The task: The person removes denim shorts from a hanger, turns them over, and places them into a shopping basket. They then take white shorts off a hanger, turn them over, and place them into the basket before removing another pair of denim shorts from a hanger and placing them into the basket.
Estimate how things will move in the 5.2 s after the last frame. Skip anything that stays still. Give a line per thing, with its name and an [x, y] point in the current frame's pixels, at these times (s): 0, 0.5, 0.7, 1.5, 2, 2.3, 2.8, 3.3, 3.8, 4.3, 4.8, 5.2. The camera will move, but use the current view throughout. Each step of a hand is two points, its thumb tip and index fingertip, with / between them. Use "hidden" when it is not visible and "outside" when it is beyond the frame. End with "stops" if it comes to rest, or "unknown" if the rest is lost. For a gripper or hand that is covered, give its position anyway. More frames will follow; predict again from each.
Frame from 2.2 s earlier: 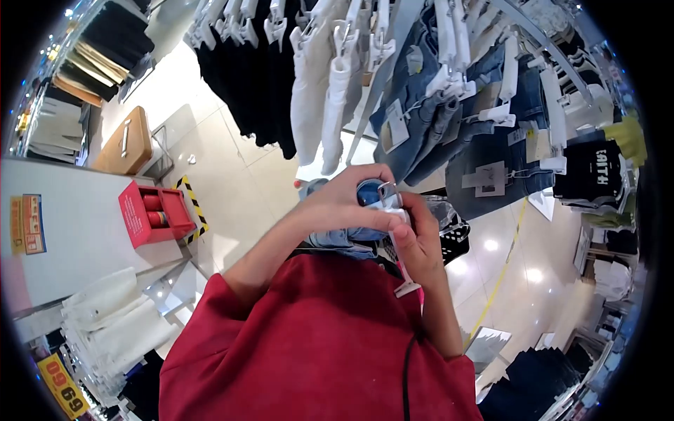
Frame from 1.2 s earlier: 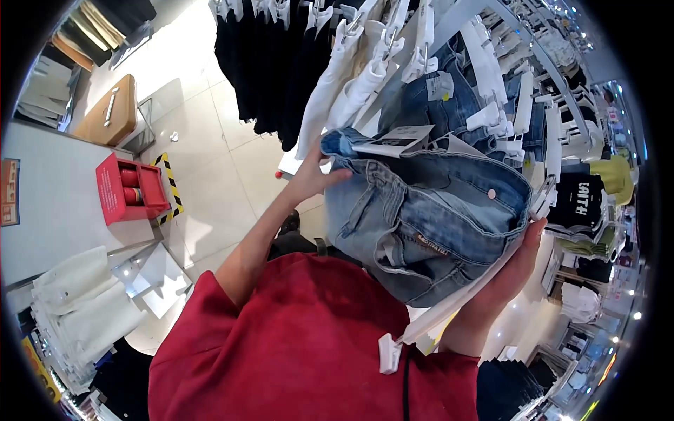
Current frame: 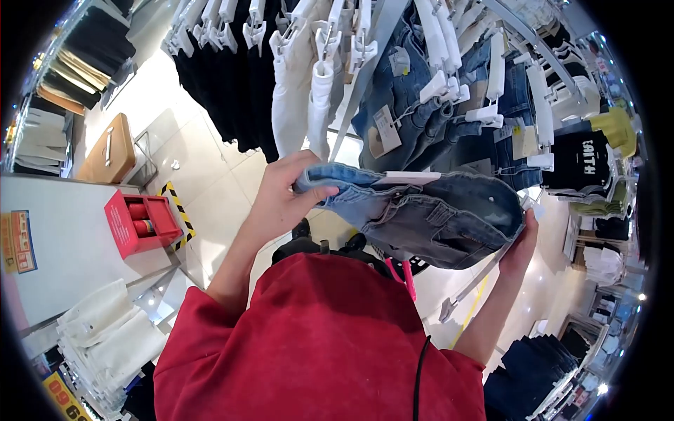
light blue denim shorts: [419, 214] [404, 215] [426, 214] [415, 224] [418, 215] [417, 225] [403, 194] [276, 132] [231, 152] [200, 211] [205, 208] [229, 217]
white clip hanger: [490, 265] [499, 270] [484, 262] [484, 246] [477, 238] [465, 236] [466, 238] [345, 191] [251, 173] [227, 196] [236, 197] [258, 195]
left hand: [334, 191]/[330, 175] [403, 217]/[390, 200] [412, 224]/[414, 206] [416, 218]/[420, 192] [436, 199]/[430, 177] [442, 194]/[440, 176] [410, 159]/[400, 122] [348, 230]/[379, 243] [246, 241]/[274, 234] [212, 267]/[217, 258] [220, 264]/[222, 248] [249, 255]/[239, 237]
right hand: [533, 212]/[518, 201] [543, 253]/[535, 227] [495, 258]/[485, 232] [502, 244]/[486, 204] [481, 229]/[472, 198] [463, 216]/[456, 196] [435, 181]/[447, 164] [331, 15]/[335, 44] [219, 42]/[220, 49] [188, 127]/[202, 119] [202, 133]/[216, 128] [238, 134]/[252, 132]

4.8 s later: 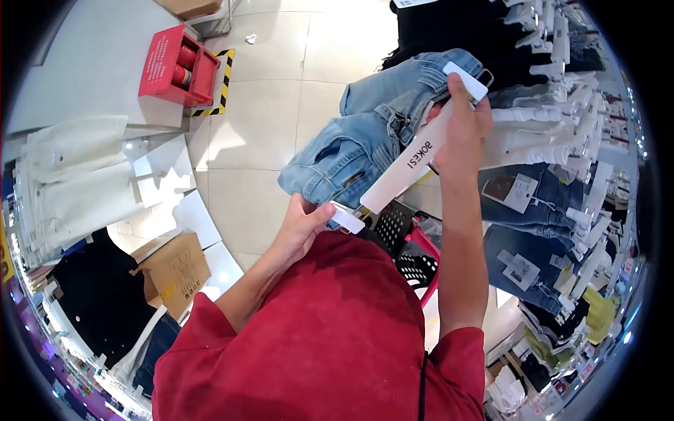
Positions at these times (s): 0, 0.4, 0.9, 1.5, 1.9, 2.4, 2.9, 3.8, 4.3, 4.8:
light blue denim shorts: [369, 135] [365, 158] [334, 183] [351, 172] [357, 179] [368, 175] [371, 175] [554, 365] [557, 351] [570, 291]
white clip hanger: [416, 158] [418, 166] [366, 172] [396, 187] [407, 201] [408, 190] [393, 187] [507, 318] [569, 305] [605, 265]
left hand: [333, 206]/[326, 180] [365, 216]/[353, 183] [355, 202]/[354, 191] [364, 199]/[358, 185] [344, 187]/[342, 184] [373, 209]/[363, 189] [374, 220]/[368, 204] [446, 273]/[446, 267] [444, 284]/[444, 278] [427, 267]/[429, 263]
right hand: [452, 75]/[454, 80] [444, 97]/[444, 102] [408, 179]/[418, 198] [388, 216]/[391, 242] [399, 221]/[393, 244] [395, 211]/[389, 235] [384, 207]/[371, 209] [498, 375]/[491, 377] [568, 347]/[565, 343] [602, 292]/[595, 298]

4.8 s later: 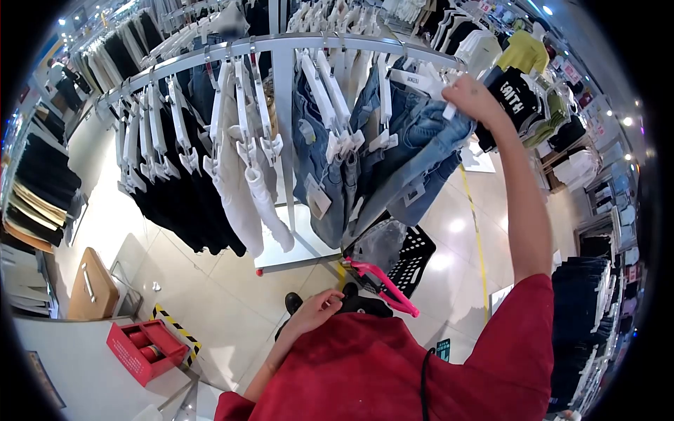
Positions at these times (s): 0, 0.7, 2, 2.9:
light blue denim shorts: [413, 163] [427, 165] [369, 225] hidden
white clip hanger: [417, 82] [435, 88] hidden hidden
left hand: [339, 304]/[341, 298] [366, 294]/[367, 287] [397, 260]/[397, 254] [363, 277]/[363, 275]
right hand: [446, 92]/[457, 98] [450, 112]/[452, 120] [365, 267]/[362, 268] [355, 260]/[358, 255]

